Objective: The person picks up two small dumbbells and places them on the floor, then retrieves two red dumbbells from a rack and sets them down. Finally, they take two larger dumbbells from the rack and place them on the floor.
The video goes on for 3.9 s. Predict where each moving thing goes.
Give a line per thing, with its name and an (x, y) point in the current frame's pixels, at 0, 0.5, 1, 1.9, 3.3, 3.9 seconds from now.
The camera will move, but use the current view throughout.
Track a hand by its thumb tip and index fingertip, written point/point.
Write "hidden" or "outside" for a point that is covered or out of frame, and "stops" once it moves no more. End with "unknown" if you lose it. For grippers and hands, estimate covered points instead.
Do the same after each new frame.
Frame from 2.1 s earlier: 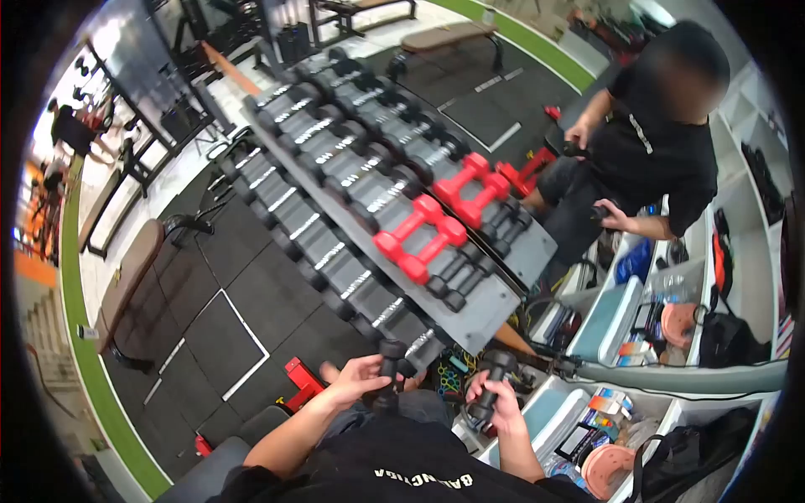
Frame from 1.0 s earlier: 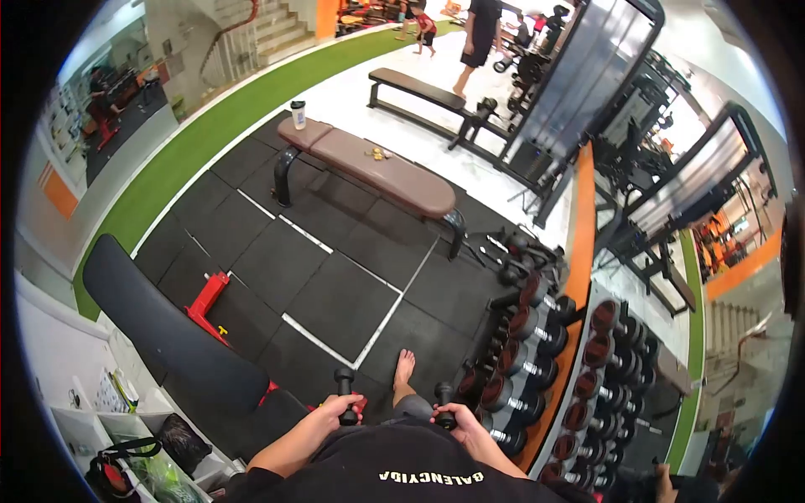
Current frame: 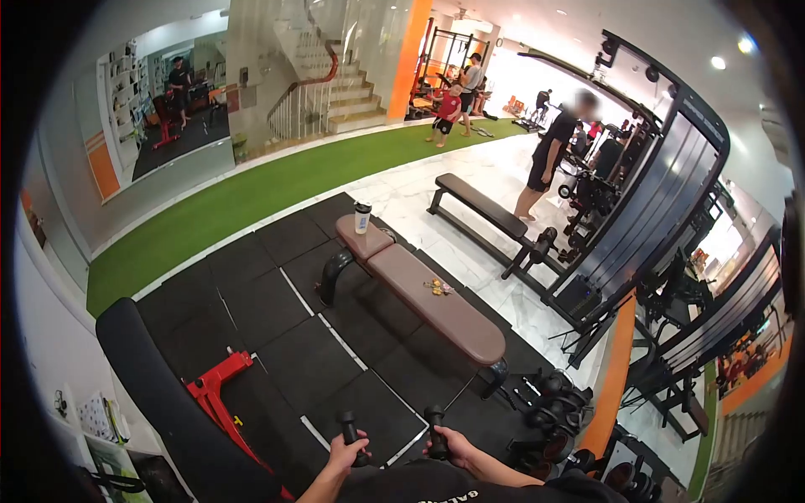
small black dumbbell: (352, 439) (313, 406) (320, 403) (328, 416) (324, 412) (291, 381)
small black dumbbell: (436, 433) (383, 378) (354, 370) (335, 407) (330, 401) (300, 368)
left hand: (367, 441)/(363, 438) (323, 400)/(319, 400) (326, 398)/(325, 399) (331, 411)/(328, 415) (326, 411)/(325, 416) (300, 389)/(292, 386)
right hand: (436, 429)/(431, 436) (377, 374)/(378, 382) (349, 369)/(355, 371) (332, 408)/(339, 408) (328, 401)/(334, 400) (309, 377)/(310, 370)

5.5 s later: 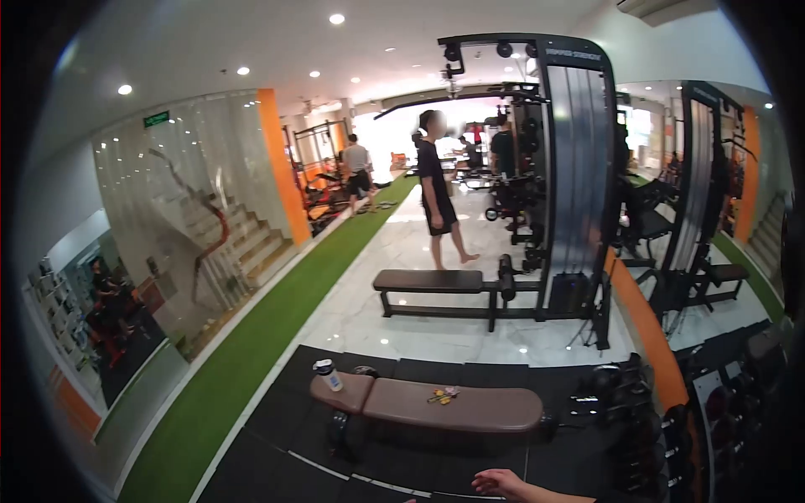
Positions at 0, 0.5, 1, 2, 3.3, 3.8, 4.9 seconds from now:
left hand: (406, 502)/(416, 497) (500, 479)/(514, 485) outside unknown
right hand: (490, 473)/(483, 474) outside unknown

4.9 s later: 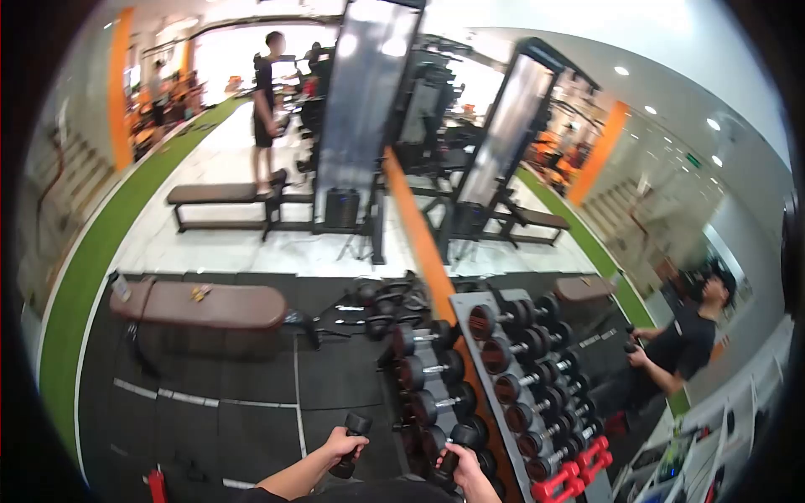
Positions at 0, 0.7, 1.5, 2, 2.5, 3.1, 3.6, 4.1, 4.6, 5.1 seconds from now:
medium black hex dumbbell: (350, 445) (255, 438) (166, 461) (144, 443) (188, 449) stops
medium black hex dumbbell: (454, 455) (309, 357) (167, 374) (144, 385) (186, 415) (195, 441) stops
left hand: (368, 441)/(360, 445) (254, 422)/(256, 426) (157, 448)/(160, 451) (137, 433)/(139, 435) (182, 444)/(185, 451) (192, 455)/(193, 456) (145, 464)/(147, 463) (146, 468)/(146, 469) (192, 469)/(191, 473) (324, 468)/(317, 479)
right hand: (448, 446)/(447, 450) (293, 353)/(299, 354) (155, 378)/(160, 377) (134, 389)/(137, 389) (180, 418)/(181, 416) (183, 431)/(181, 427) (143, 409)/(145, 410) (113, 430)/(116, 436) (145, 446)/(152, 455) (252, 500)/outside

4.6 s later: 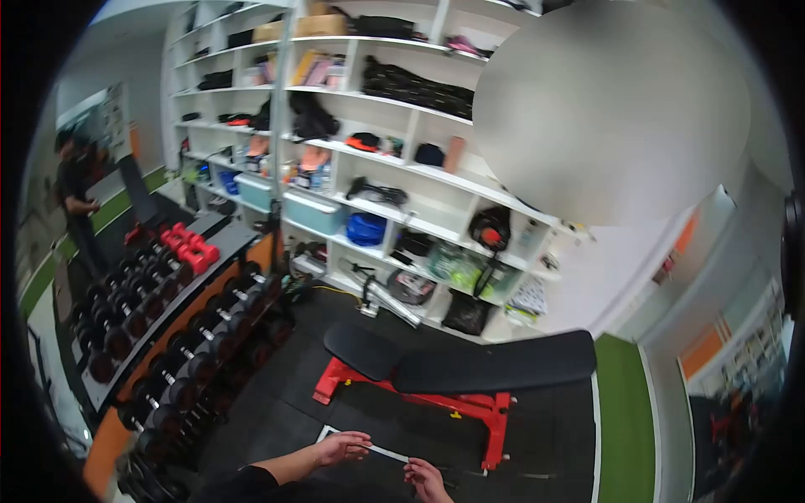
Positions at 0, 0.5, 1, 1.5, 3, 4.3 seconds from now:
red dumbbell: (192, 258) (192, 258) (192, 258) (192, 258) (193, 258) (231, 331)
left hand: (358, 439)/(367, 438) (236, 383)/(249, 381) (208, 337)/(217, 333) (210, 293)/(218, 292) (194, 249)/(186, 254) (227, 320)/(228, 322)
right hand: (414, 466)/(411, 459) (307, 393)/(305, 390) (284, 314)/(281, 314) (273, 286)/(271, 288) (197, 246)/(200, 248) (207, 259)/(208, 258)

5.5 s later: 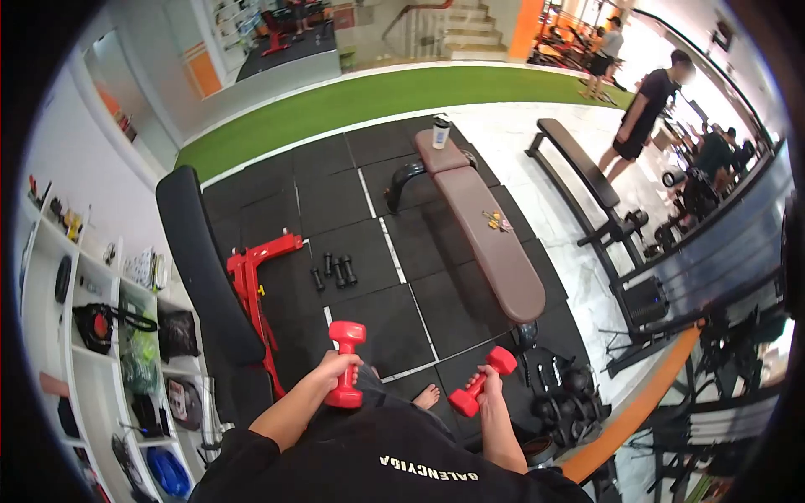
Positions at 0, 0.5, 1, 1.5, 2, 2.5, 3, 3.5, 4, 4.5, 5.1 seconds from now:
red dumbbell: (345, 365) (360, 327) (373, 312) (383, 306) stops
red dumbbell: (483, 381) (424, 295) (389, 264) stops
left hand: (361, 363)/(357, 364) (345, 284)/(342, 285) (360, 268)/(359, 270) (371, 272)/(364, 268) (354, 285)/(354, 289) (292, 223)/(296, 225) (310, 233)/(314, 231) (339, 299)/(339, 292) (446, 440)/(434, 433) (489, 476)/(475, 475) outside
right hand: (479, 368)/(481, 372) (412, 282)/(413, 284) (380, 258)/(381, 256) (381, 260)/(386, 257) (392, 248)/(395, 247) (369, 199)/(370, 202) (342, 185)/(341, 195) (333, 245)/(335, 248) (409, 396)/(408, 401) (423, 487)/(429, 487) outside

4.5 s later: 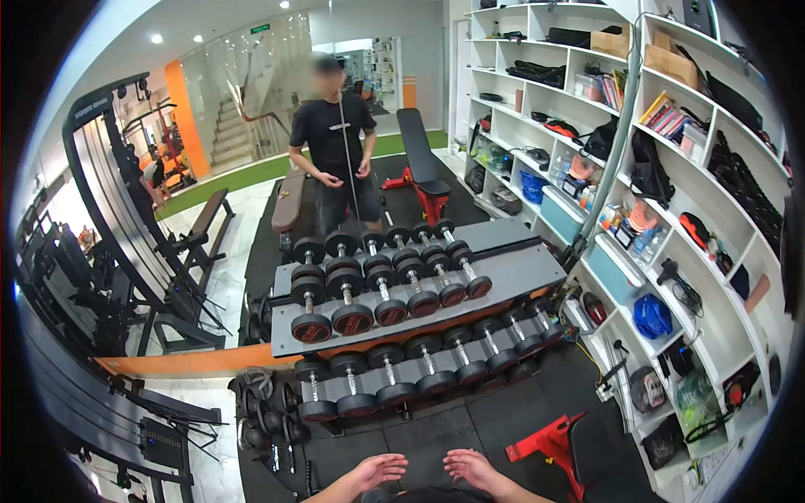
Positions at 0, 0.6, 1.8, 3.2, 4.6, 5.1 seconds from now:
large black dumbbell with chrome handle: (444, 280) (444, 280) (444, 280) (444, 280) (466, 308) (521, 431)
left hand: (391, 456)/(404, 458) (440, 385)/(449, 386) (484, 354)/(487, 351) (500, 337)/(499, 339) (469, 299)/(471, 301) (509, 423)/(516, 427)
right hand: (459, 455)/(452, 453) (502, 357)/(496, 358) (470, 259)/(470, 263) (463, 270)/(460, 270) (459, 269)/(459, 269) (450, 272)/(453, 276)

